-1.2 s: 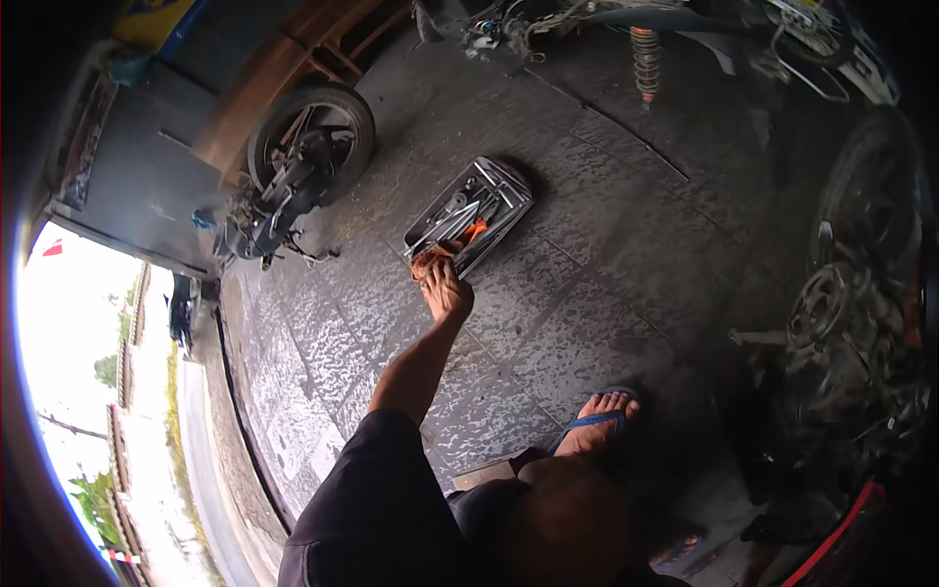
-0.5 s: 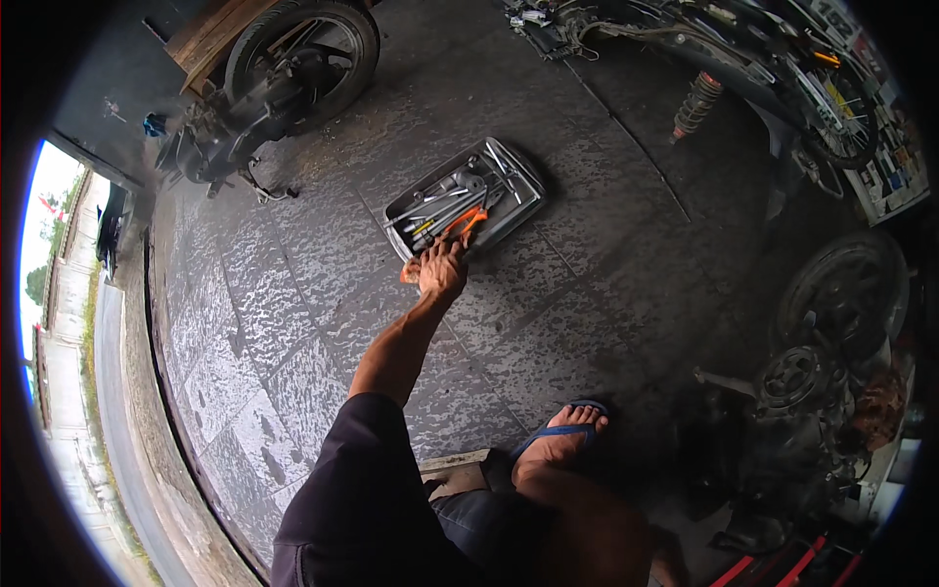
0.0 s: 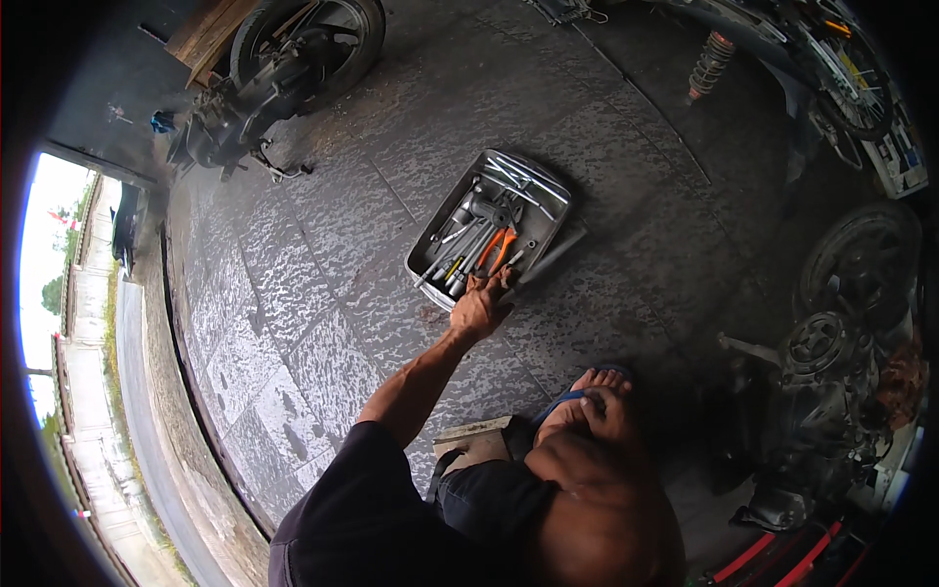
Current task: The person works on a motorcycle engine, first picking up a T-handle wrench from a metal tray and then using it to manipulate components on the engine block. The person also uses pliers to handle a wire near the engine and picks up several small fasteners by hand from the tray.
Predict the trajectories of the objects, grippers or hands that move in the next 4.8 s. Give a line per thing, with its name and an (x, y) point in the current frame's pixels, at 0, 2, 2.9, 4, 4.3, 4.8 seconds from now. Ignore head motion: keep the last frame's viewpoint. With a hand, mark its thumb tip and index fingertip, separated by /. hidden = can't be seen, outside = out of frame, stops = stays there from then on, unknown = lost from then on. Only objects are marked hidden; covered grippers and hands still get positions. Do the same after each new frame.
metal tool tray: (489, 232) (534, 237) stops
T-handle wrench: (528, 276) (646, 413) (712, 496) (736, 512) stops
left hand: (506, 308)/(500, 270) (610, 371)/(630, 372) (701, 533)/(722, 534) (728, 536)/(714, 539) (728, 540)/(714, 541) (733, 536)/(722, 536)
right hand: (581, 402)/(590, 392) (684, 471)/(679, 448) (680, 558)/(682, 552) (721, 549)/(712, 546) (690, 579)/(704, 569) (599, 531)/(588, 528)

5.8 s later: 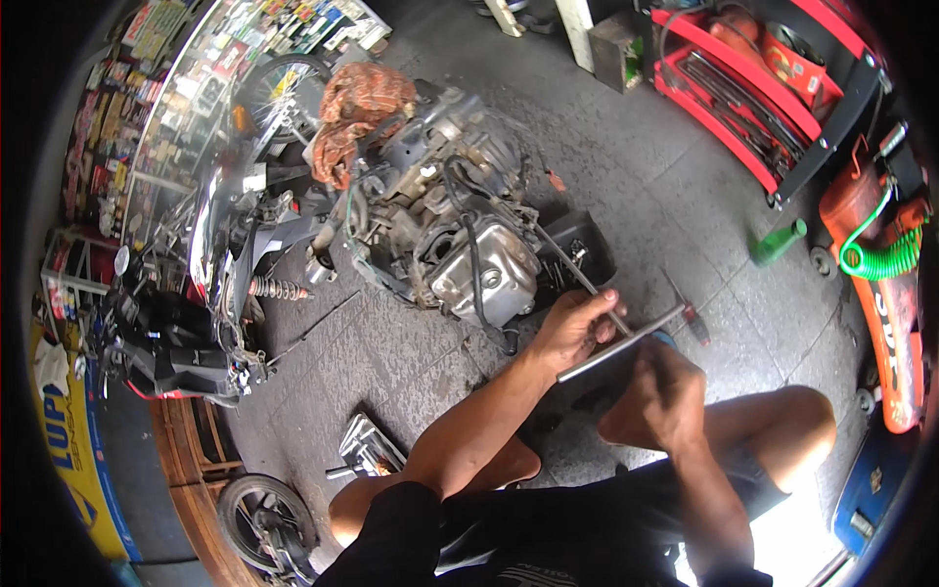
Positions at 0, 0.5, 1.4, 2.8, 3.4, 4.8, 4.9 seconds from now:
T-handle wrench: (582, 279) (578, 279) (547, 288) (355, 475) stops
left hand: (610, 289)/(618, 309) (607, 280)/(614, 291) (684, 345)/(645, 260) (395, 431)/(387, 427) (384, 243)/(368, 240) (400, 292)/(381, 275) (415, 306)/(395, 295)
right hand: (638, 369)/(647, 337) (609, 330)/(626, 301) (637, 319)/(650, 304) (473, 375)/(476, 363) (430, 208)/(449, 199) (455, 239)/(449, 227) (445, 233)/(428, 214)

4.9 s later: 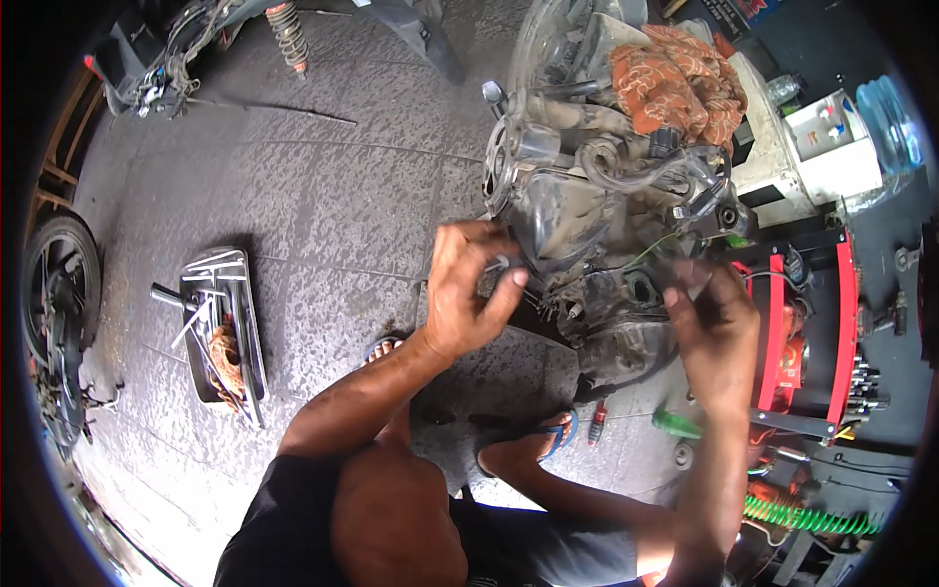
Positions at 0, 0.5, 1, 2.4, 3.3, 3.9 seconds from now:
thin green wire: (646, 251) (593, 280) (587, 293) (665, 473) (681, 482) (614, 451)
black wire sleeve: hidden hidden (609, 292) (655, 397) (651, 408) hidden
left hand: (524, 275)/(517, 242) (574, 300)/(567, 280) (582, 301)/(582, 273) (607, 397)/(631, 383) (606, 426)/(606, 417) (560, 415)/(567, 420)
right hand: (669, 294)/(676, 264) (633, 285)/(640, 262) (629, 303)/(627, 288) (637, 409)/(659, 392) (650, 418)/(644, 413) (826, 490)/(808, 487)

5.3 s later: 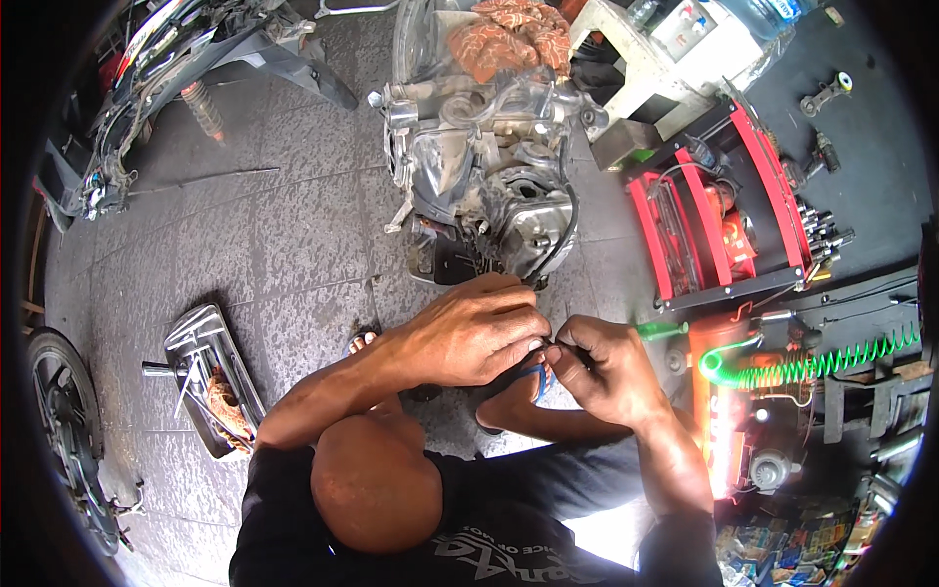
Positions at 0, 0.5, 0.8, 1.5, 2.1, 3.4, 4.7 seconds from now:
thin green wire: (546, 342) (546, 390) (525, 416) (536, 407) hidden (507, 168) (501, 163)
black wire sleeve: (575, 354) (579, 406) (553, 429) (563, 425) hidden (545, 110) (542, 106)
left hand: (531, 343)/(535, 334) (522, 377)/(516, 366) (512, 410)/(516, 395) (514, 406)/(506, 393) (499, 300)/(500, 274) (467, 233)/(467, 247) (467, 225)/(460, 220)
right hand: (550, 356)/(561, 351) (560, 399)/(572, 412) (539, 429)/(546, 437) (542, 431)/(550, 433) (581, 368)/(590, 367) (543, 113)/(558, 117) (541, 109)/(552, 112)

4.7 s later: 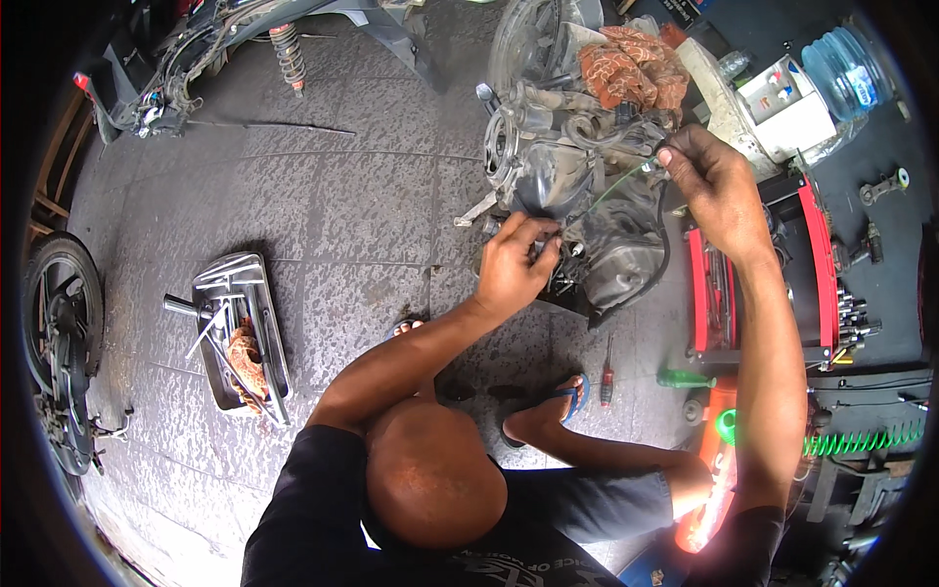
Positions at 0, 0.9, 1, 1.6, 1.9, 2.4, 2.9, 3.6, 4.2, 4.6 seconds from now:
small orange rag: (246, 362) (246, 362) (246, 362) (246, 362) (246, 362) (246, 362) (240, 374) (217, 370) stops
orange-handled pliers: hidden hidden hidden hidden hidden hidden (253, 328) (252, 329) (366, 278) (681, 353)
thin green wire: (609, 192) (597, 167) (598, 164) (673, 203) (663, 205) hidden hidden hidden hidden hidden
black wire sleeve: (665, 151) (655, 125) (657, 122) (690, 204) (730, 305) hidden hidden hidden hidden hidden
left hand: (555, 241)/(549, 234) (552, 213)/(540, 207) (553, 215)/(542, 208) (658, 208)/(653, 207) (658, 216)/(653, 215) (632, 258)/(644, 178) (268, 364)/(243, 352) (255, 323)/(255, 341) (363, 325)/(357, 306) (663, 206)/(663, 160)
right hand: (665, 155)/(670, 158) (658, 136)/(669, 133) (660, 134)/(671, 130) (692, 224)/(691, 210) (726, 306)/(719, 307) (683, 351)/(677, 348) (426, 361)/(428, 356) (666, 369)/(666, 365) (467, 391)/(491, 311) (660, 371)/(661, 340)

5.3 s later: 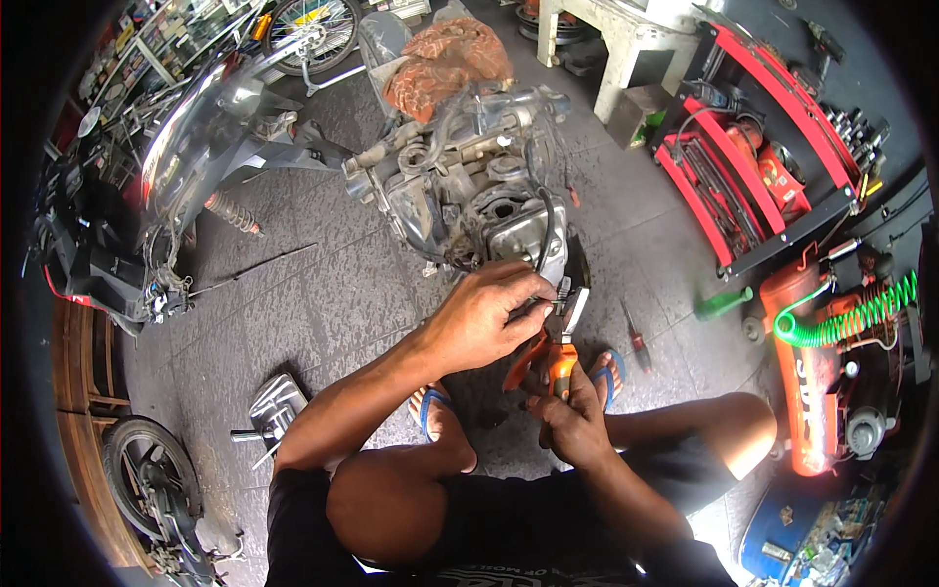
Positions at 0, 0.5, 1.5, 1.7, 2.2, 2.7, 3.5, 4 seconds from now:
orange-handled pliers: (558, 352) (557, 379) (564, 358) (561, 347) (558, 327) (567, 308) stops
thin green wire: (549, 301) (554, 335) (548, 297) (546, 294) (545, 287) (539, 284) (538, 283) (540, 274)
left hand: (543, 309)/(547, 298) (547, 343)/(546, 334) (537, 305)/(532, 297) (539, 303)/(534, 297) (527, 296)/(532, 283) (552, 296)/(553, 281) (545, 298)/(541, 296) (538, 282)/(540, 288)
right hand: (531, 398)/(531, 366) (520, 401)/(532, 385) (546, 418)/(541, 354) (540, 403)/(542, 342) (554, 366)/(564, 310) (576, 351)/(570, 298) (565, 358)/(564, 316) (572, 360)/(571, 313)

